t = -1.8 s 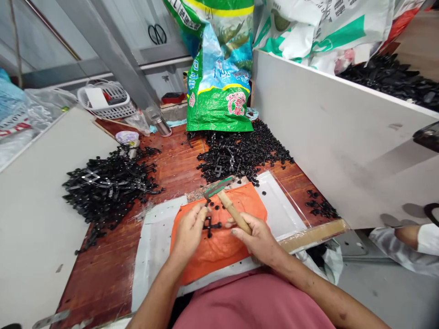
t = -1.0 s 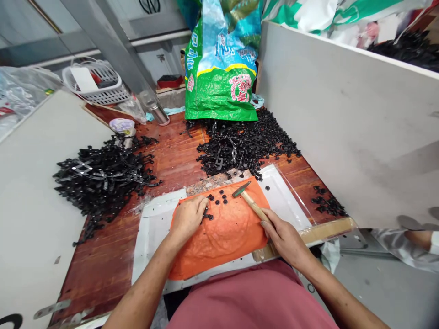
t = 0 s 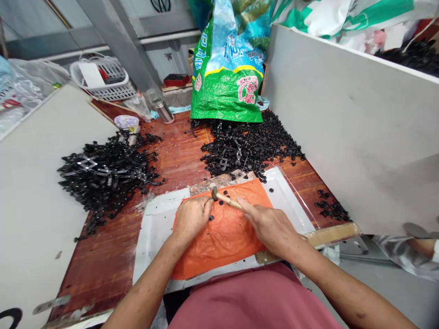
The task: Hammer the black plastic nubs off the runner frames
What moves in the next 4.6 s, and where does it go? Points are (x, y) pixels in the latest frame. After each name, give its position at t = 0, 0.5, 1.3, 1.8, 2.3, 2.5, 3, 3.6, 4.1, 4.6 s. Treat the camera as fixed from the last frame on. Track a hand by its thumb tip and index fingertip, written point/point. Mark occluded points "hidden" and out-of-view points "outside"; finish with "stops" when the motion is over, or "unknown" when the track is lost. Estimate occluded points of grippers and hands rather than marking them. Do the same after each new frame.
small wooden-handled hammer: (239, 206) (236, 196) (240, 213) (265, 217) (253, 209) (247, 209) (245, 211) (248, 205) (243, 216) (240, 220)
black plastic runner frame: (209, 213) (211, 214) (220, 218) (217, 216) (218, 217) (218, 217) (218, 217) (221, 212) (221, 219) (216, 219)
left hand: (210, 201)/(209, 208) (213, 203)/(214, 212) (213, 207)/(216, 217) (215, 206)/(214, 217) (217, 207)/(213, 219) (217, 207)/(212, 219) (216, 207)/(212, 220) (209, 211)/(207, 203) (217, 206)/(212, 194) (216, 203)/(216, 202)
right hand: (249, 215)/(237, 195) (242, 207)/(233, 195) (238, 225)/(237, 224) (268, 224)/(262, 215) (262, 222)/(252, 204) (256, 221)/(245, 201) (255, 222)/(244, 204) (237, 213)/(239, 213) (234, 229)/(236, 228) (238, 235)/(242, 237)

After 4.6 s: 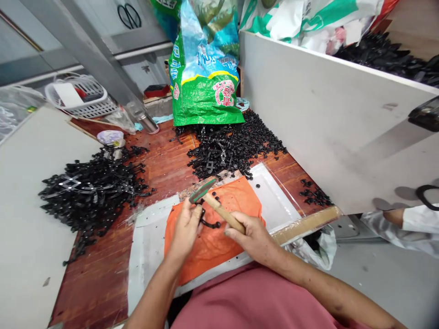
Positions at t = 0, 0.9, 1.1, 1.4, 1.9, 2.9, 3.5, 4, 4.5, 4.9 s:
small wooden-handled hammer: (228, 218) (250, 216) (250, 215) (249, 206) (240, 202) (251, 211) (242, 209) (247, 210) (247, 216) (248, 217)
black plastic runner frame: (205, 220) (214, 208) (214, 208) (214, 208) (214, 209) (215, 214) (215, 214) (215, 215) hidden hidden
left hand: (203, 205)/(204, 204) (213, 198)/(214, 200) (213, 198)/(214, 200) (213, 199)/(212, 200) (213, 199)/(212, 201) (215, 204)/(213, 206) (217, 205)/(214, 206) (217, 206)/(216, 208) (105, 145)/(96, 136) (234, 161)/(229, 164)
right hand: (226, 232)/(231, 234) (255, 226)/(248, 215) (254, 225)/(246, 214) (256, 216)/(246, 201) (251, 212)/(240, 195) (258, 219)/(249, 202) (255, 220)/(243, 204) (256, 221)/(246, 204) (255, 225)/(244, 211) (256, 225)/(243, 209)

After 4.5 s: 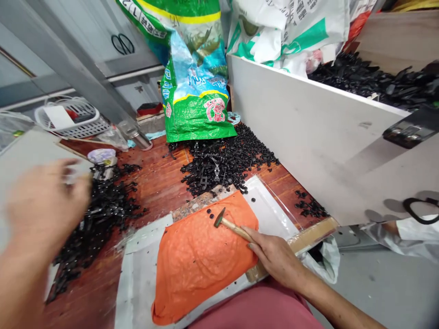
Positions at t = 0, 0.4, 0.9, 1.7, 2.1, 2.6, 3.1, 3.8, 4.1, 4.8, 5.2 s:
small wooden-handled hammer: (243, 234) (243, 235) (244, 233) (245, 232) (246, 233) (246, 232) (245, 217) (231, 209) (233, 201) (236, 223) (239, 230)
black plastic runner frame: hidden (217, 165) (198, 194) (200, 220) (202, 219) (202, 219) (202, 219) (203, 220) (205, 219) (210, 224) (198, 231)
left hand: (91, 171)/(82, 161) (227, 175)/(223, 178) (205, 183)/(203, 185) (201, 210)/(197, 224) (203, 211)/(198, 224) (203, 210)/(204, 220) (204, 212)/(204, 221) (204, 212)/(206, 222) (205, 215)/(205, 218) (203, 227)/(205, 218) (198, 219)/(198, 223)
right hand: (252, 244)/(240, 228) (253, 244)/(239, 226) (252, 242)/(239, 226) (252, 241)/(241, 226) (253, 242)/(241, 226) (251, 240)/(240, 226) (251, 226)/(240, 210) (240, 219)/(226, 203) (234, 212)/(226, 201) (220, 233)/(227, 229) (235, 242)/(231, 241)

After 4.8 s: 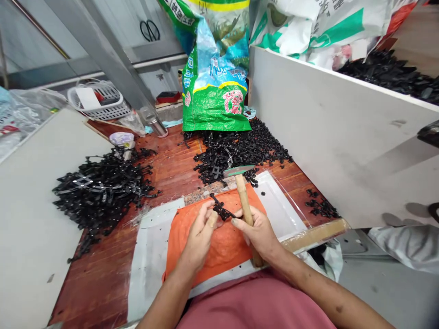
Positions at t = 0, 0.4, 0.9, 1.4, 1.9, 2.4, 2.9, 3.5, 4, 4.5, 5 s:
small wooden-handled hammer: (247, 212) (249, 219) (260, 216) (259, 215) (244, 209) (243, 210) (225, 209) (240, 213) (235, 220) (237, 219) (256, 218)
black plastic runner frame: (222, 210) (210, 215) (208, 220) (212, 219) (212, 220) (212, 220) (210, 234) (217, 226) (215, 226) (218, 222) (217, 210)
left hand: (216, 212)/(217, 205) (212, 203)/(210, 208) (220, 204)/(212, 215) (223, 207)/(215, 216) (223, 207)/(216, 217) (224, 208)/(216, 216) (218, 222)/(216, 212) (210, 221)/(206, 212) (215, 218)/(215, 215) (217, 213)/(219, 214) (218, 201)/(215, 208)
right hand: (231, 219)/(237, 217) (245, 229)/(240, 228) (257, 225)/(252, 217) (258, 222)/(253, 222) (252, 221)/(241, 202) (252, 219)/(240, 203) (223, 223)/(224, 222) (228, 229)/(231, 228) (228, 235)/(229, 234) (227, 232)/(229, 231) (260, 228)/(254, 222)

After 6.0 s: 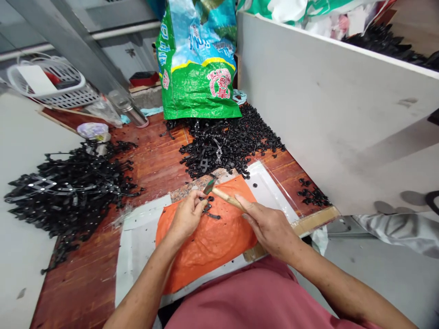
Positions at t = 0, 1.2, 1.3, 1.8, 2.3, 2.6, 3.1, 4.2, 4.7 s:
small wooden-handled hammer: (235, 203) (205, 205) (200, 211) (257, 184) (223, 212) (224, 203) (240, 205) (233, 210) (230, 216)
black plastic runner frame: (208, 209) (186, 245) (186, 250) (182, 243) (174, 239) (189, 228) (201, 222) (204, 223) (205, 223)
left hand: (206, 200)/(205, 200) (186, 231)/(188, 231) (184, 237)/(187, 236) (184, 230)/(185, 228) (173, 229)/(173, 228) (189, 217)/(188, 218) (201, 211)/(199, 214) (201, 217)/(201, 214) (202, 216)/(201, 215)
right hand: (246, 215)/(234, 196) (205, 206)/(207, 207) (206, 210)/(205, 212) (259, 185)/(257, 185) (223, 210)/(227, 214) (224, 211)/(220, 199) (245, 213)/(238, 198) (247, 224)/(232, 205) (246, 227)/(231, 210)

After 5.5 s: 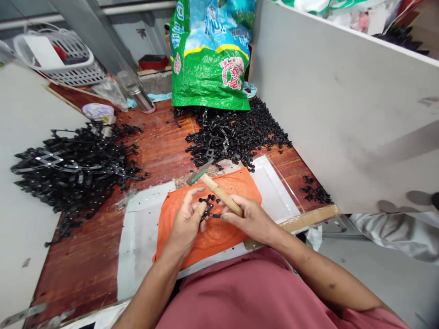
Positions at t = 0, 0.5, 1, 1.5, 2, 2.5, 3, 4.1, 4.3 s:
small wooden-handled hammer: (227, 200) (219, 199) (253, 208) (252, 207) (247, 207) (241, 206) (241, 207) (262, 198) (262, 198)
black plastic runner frame: (209, 207) (216, 232) (213, 213) (213, 214) (214, 216) (209, 216) hidden hidden hidden
left hand: (207, 199)/(205, 190) (214, 223)/(213, 233) (210, 204)/(208, 216) (210, 207)/(208, 216) (211, 206)/(208, 218) (206, 204)/(203, 216) (126, 169)/(128, 164) unknown
right hand: (223, 215)/(224, 213) (219, 219)/(220, 217) (261, 217)/(251, 201) (260, 216)/(251, 200) (260, 220)/(248, 201) (251, 216)/(240, 200) (251, 215)/(243, 201) (252, 135)/(259, 125) (260, 134)/(261, 129)

